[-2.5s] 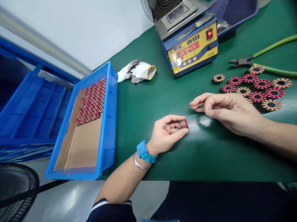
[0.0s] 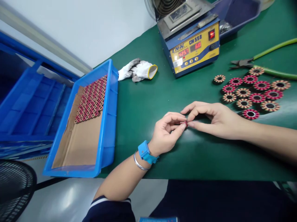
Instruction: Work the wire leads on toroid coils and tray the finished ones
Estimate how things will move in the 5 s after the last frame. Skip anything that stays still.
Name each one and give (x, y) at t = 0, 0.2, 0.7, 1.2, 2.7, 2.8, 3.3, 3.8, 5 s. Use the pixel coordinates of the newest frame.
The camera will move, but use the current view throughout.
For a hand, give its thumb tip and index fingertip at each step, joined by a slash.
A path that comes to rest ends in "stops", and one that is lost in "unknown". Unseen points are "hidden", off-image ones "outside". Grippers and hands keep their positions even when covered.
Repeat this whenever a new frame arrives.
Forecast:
left hand: (190, 126)/(186, 122) (191, 128)/(186, 118) (190, 128)/(184, 112) (194, 130)/(184, 118) (191, 128)/(186, 120) (191, 129)/(185, 118) (190, 127)/(182, 112) (191, 127)/(183, 117) (196, 132)/(185, 122)
right hand: (187, 125)/(188, 125) (188, 127)/(188, 127) (191, 123)/(192, 120) (191, 131)/(192, 133) (189, 123)/(190, 125) (189, 125)/(190, 124) (191, 121)/(192, 117) (190, 128)/(192, 130) (189, 126)/(192, 129)

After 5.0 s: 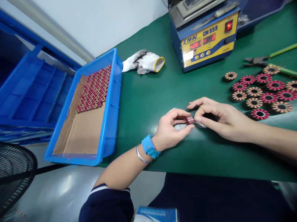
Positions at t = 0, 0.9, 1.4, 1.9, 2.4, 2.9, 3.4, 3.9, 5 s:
red toroid coil: (190, 120) (187, 119) (189, 125) (186, 129) (184, 128) (181, 128) (179, 124) hidden (178, 123)
left hand: (202, 128)/(191, 118) (200, 124)/(188, 117) (197, 134)/(196, 120) (196, 137)/(193, 132) (195, 131)/(193, 133) (195, 130)/(192, 133) (196, 124)/(189, 125) (192, 117)/(185, 121) (195, 120)/(188, 123)
right hand: (195, 121)/(198, 125) (200, 119)/(195, 120) (201, 129)/(196, 129) (202, 130)/(198, 132) (202, 128)/(200, 133) (201, 124)/(200, 128) (197, 120)/(197, 125) (196, 121)/(185, 121) (193, 120)/(192, 124)

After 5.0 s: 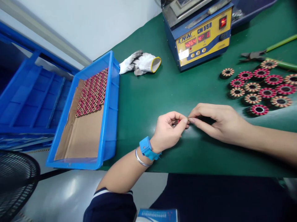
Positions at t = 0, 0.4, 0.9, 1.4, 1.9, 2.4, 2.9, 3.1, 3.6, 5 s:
right hand: (191, 119)/(190, 123) (193, 119)/(195, 126) (195, 121)/(187, 120) (193, 120)/(188, 121) (194, 120)/(196, 126) (194, 120)/(188, 123) (194, 120)/(188, 123) (195, 121)/(188, 123) (193, 121)/(190, 123) (194, 124)/(189, 125)

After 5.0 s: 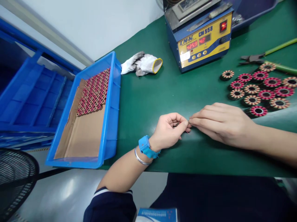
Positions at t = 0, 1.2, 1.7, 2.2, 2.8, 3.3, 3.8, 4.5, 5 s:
red toroid coil: hidden (178, 126) (181, 128) hidden hidden hidden hidden hidden (184, 132)
left hand: (193, 122)/(187, 125) (193, 125)/(189, 129) (192, 127)/(189, 131) (194, 121)/(186, 124) (193, 130)/(192, 135) (195, 124)/(189, 129) (193, 124)/(188, 129) (194, 126)/(189, 130) (193, 131)/(190, 136)
right hand: (195, 124)/(190, 125) (196, 122)/(197, 124) (192, 123)/(199, 131) (196, 124)/(193, 125) (189, 124)/(203, 133) (198, 126)/(192, 128) (196, 130)/(192, 128) (196, 127)/(194, 126) (191, 127)/(203, 136)

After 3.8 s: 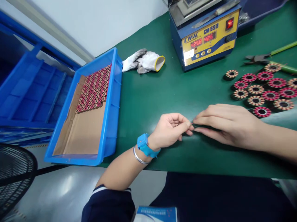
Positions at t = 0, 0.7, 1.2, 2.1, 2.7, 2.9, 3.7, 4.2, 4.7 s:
red toroid coil: hidden hidden (186, 131) (194, 135) (188, 125) (186, 123) (187, 114) (187, 112) (190, 118)
left hand: (195, 124)/(190, 128) (196, 125)/(191, 130) (195, 130)/(192, 135) (203, 128)/(192, 136) (199, 119)/(190, 127) (187, 112)/(186, 110) (190, 114)/(184, 104) (191, 115)/(178, 99) (196, 123)/(184, 101)
right hand: (198, 130)/(195, 127) (198, 127)/(196, 126) (194, 126)/(205, 135) (201, 131)/(199, 135) (210, 115)/(215, 123) (199, 121)/(199, 119) (205, 110)/(204, 110) (197, 121)/(201, 119) (195, 117)/(196, 119)

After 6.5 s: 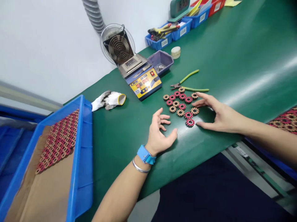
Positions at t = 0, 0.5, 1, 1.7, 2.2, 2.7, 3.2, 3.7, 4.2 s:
red toroid coil: (190, 123) (190, 123) (190, 123) (190, 123) (183, 128) (182, 126) (182, 126) (183, 125) (189, 120)
copper toroid coil: (195, 111) (197, 125) (188, 145) (195, 117) (192, 118) (191, 118) hidden hidden hidden
copper toroid coil: (181, 112) (181, 112) (181, 112) (181, 112) (175, 126) (176, 131) (175, 128) (174, 127) (173, 124)
red toroid coil: (182, 107) (182, 107) (182, 107) (182, 107) (172, 119) (170, 126) (170, 121) (172, 119) (173, 118)
copper toroid coil: (173, 109) (173, 109) (173, 109) (173, 109) (169, 109) (172, 118) (177, 119) (179, 119) (180, 115)
left hand: (178, 130)/(163, 109) (199, 147)/(179, 135) (188, 137)/(171, 150) (176, 127)/(168, 123) (182, 136)/(166, 106) (182, 138)/(170, 107) (178, 135)/(166, 106) (176, 133)/(162, 107) (171, 128)/(160, 107)
right hand: (195, 122)/(193, 92) (197, 132)/(197, 113) (189, 150)/(189, 146) (191, 133)/(185, 102) (184, 136)/(172, 105) (181, 133)/(169, 109) (181, 135)/(170, 119) (178, 132)/(172, 116) (178, 126)/(179, 116)

